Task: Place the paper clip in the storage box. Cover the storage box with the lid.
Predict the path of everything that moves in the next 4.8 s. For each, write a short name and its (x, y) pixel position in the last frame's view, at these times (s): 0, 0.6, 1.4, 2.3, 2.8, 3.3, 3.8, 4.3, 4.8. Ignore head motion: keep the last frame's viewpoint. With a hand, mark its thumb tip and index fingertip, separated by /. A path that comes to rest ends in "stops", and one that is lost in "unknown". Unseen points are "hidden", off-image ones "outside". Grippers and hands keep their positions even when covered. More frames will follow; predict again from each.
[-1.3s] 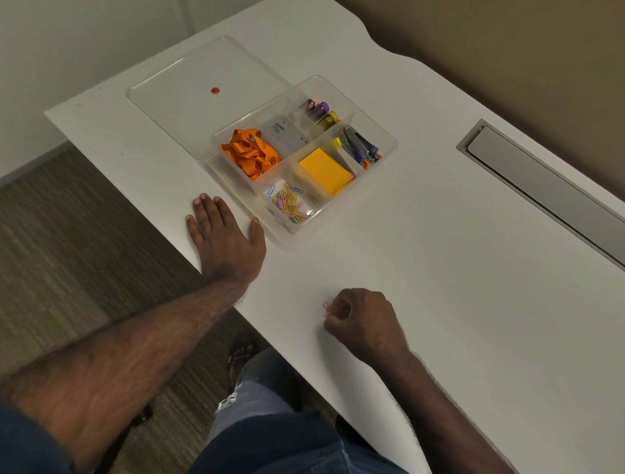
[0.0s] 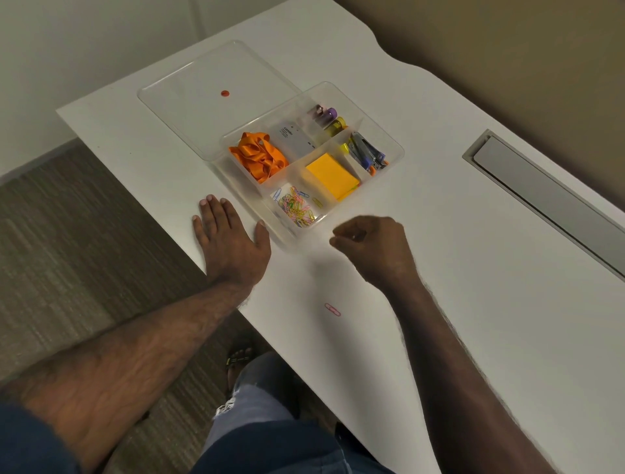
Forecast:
red paper clip: (333, 310) (330, 309) (323, 228) hidden hidden hidden hidden hidden hidden
clear plastic lid with red dot: (225, 97) (225, 97) (225, 97) (225, 97) (225, 97) (225, 97) (221, 97) (212, 99) (211, 76)
left hand: (256, 223)/(216, 203) (258, 224)/(217, 204) (259, 228)/(221, 207) (206, 192)/(204, 179) (173, 141)/(178, 136) (167, 91)/(159, 90) (170, 91)/(161, 75) (154, 64)/(145, 64) (140, 13)/(148, 42)
right hand: (334, 236)/(336, 233) (339, 309)/(336, 310) (326, 231)/(325, 232) (252, 168)/(255, 167) (181, 161)/(194, 155) (171, 151)/(203, 136) (142, 113)/(201, 120) (169, 113)/(182, 134) (170, 97)/(167, 103)

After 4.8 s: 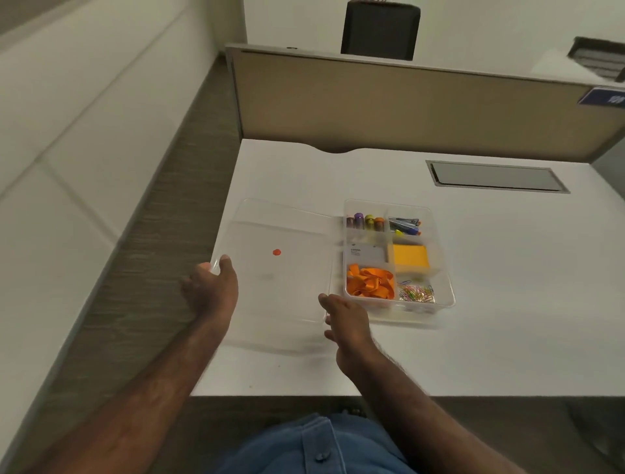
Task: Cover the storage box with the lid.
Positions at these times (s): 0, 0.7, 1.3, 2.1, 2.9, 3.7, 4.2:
clear plastic lid with red dot: (276, 255) (341, 232) (387, 241) (389, 249) (387, 252) (375, 266) (375, 266)
left hand: (222, 253)/(214, 269) (306, 244)/(287, 248) (343, 266)/(339, 254) (350, 275)/(352, 275) (349, 278)/(350, 278) (353, 200)/(348, 206) (346, 203)/(347, 211)
right hand: (323, 296)/(321, 302) (398, 279)/(406, 270) (450, 282)/(455, 272) (457, 296)/(456, 284) (452, 289)/(446, 289) (432, 207)/(426, 213) (432, 208)/(423, 212)

